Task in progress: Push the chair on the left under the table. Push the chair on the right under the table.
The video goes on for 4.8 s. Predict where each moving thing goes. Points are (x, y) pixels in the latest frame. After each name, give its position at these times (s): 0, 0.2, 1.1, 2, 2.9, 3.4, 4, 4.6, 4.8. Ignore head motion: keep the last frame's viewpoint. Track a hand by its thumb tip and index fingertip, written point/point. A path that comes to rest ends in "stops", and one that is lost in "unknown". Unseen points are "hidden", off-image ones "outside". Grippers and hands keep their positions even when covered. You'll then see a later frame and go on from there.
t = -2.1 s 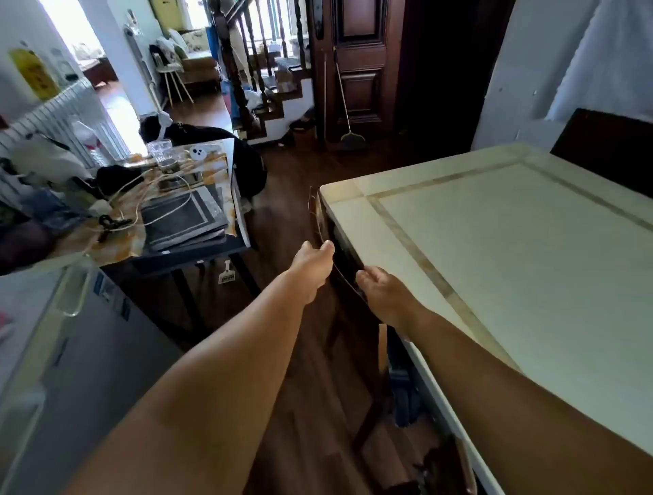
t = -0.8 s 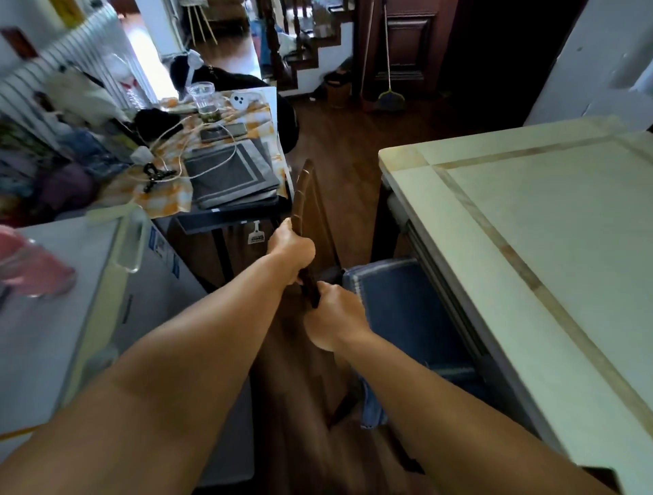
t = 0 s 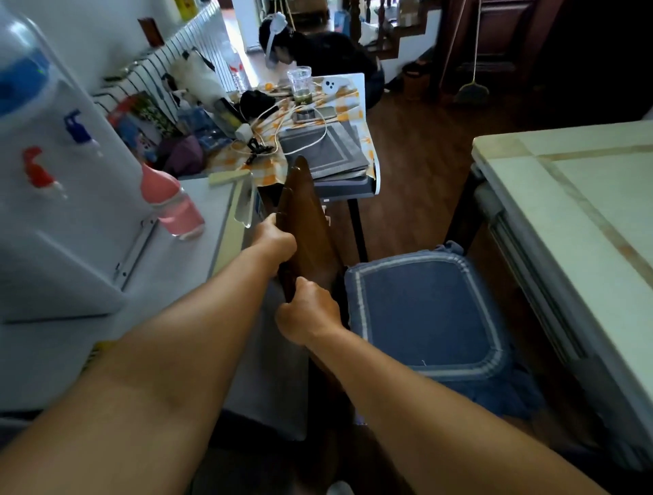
wooden chair with blue cushion: (377, 301) (378, 305) (396, 350) stops
wooden chair with blue cushion: (599, 475) (599, 475) (599, 475) outside outside outside outside hidden hidden
left hand: (289, 245)/(288, 219) (298, 221)/(272, 210) (620, 484)/(591, 478) outside outside outside outside unknown
right hand: (282, 302)/(286, 295) (275, 296)/(306, 273) outside unknown

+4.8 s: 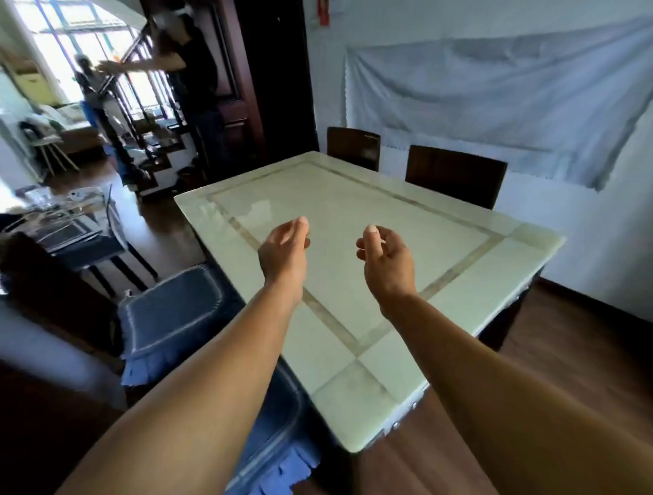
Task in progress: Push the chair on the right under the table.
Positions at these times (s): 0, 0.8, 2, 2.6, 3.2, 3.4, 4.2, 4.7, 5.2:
wooden chair with blue cushion: (353, 147) (353, 147) (353, 147) (353, 147) (353, 147) (364, 161) (354, 177) (360, 180) (371, 177)
left hand: (301, 219)/(309, 228) (587, 137)/(597, 142) (550, 88)/(551, 91) (460, 85)/(462, 89) (387, 120)/(384, 131) (380, 132)/(375, 141) (373, 147)/(371, 152) (382, 144)/(380, 151) (399, 138)/(398, 143)
right hand: (369, 226)/(367, 230) outside/(635, 151) (588, 76)/(584, 85) (483, 78)/(481, 85) (402, 100)/(400, 105) (384, 107)/(381, 115) (359, 139)/(355, 140) (368, 137)/(362, 137) (388, 129)/(383, 128)

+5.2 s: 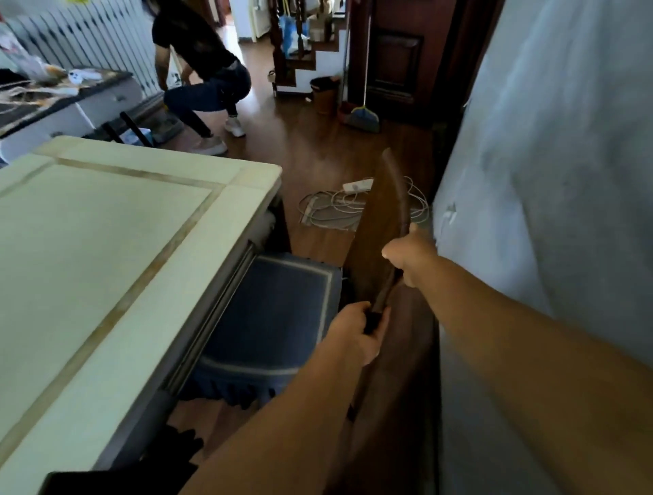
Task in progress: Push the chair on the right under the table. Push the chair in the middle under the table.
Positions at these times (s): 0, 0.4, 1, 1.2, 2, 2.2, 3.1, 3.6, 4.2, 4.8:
wooden chair with blue cushion: (326, 301) (361, 320) (382, 333) (372, 340) stops
wooden chair with blue cushion: (133, 475) (133, 475) (133, 475) (133, 475) (133, 475) (133, 475) outside outside outside outside
left hand: (375, 305)/(378, 308) (460, 329)/(467, 334) (505, 341)/(514, 354) (486, 347)/(478, 364) outside outside outside outside outside unknown
right hand: (388, 249)/(398, 230) (470, 268)/(477, 249) (513, 280)/(536, 257) (523, 268)/(567, 262) outside outside outside outside outside outside

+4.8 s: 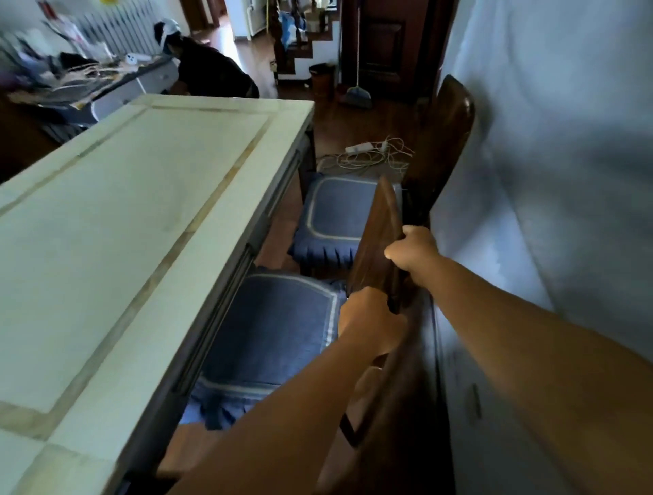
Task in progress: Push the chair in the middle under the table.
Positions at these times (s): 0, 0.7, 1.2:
wooden chair with blue cushion: (321, 332) (378, 345) (372, 343)
left hand: (400, 316)/(387, 324) (537, 347)/(521, 352) (535, 346)/(516, 340)
right hand: (389, 248)/(392, 234) (506, 274)/(505, 254) (490, 271)/(520, 255)

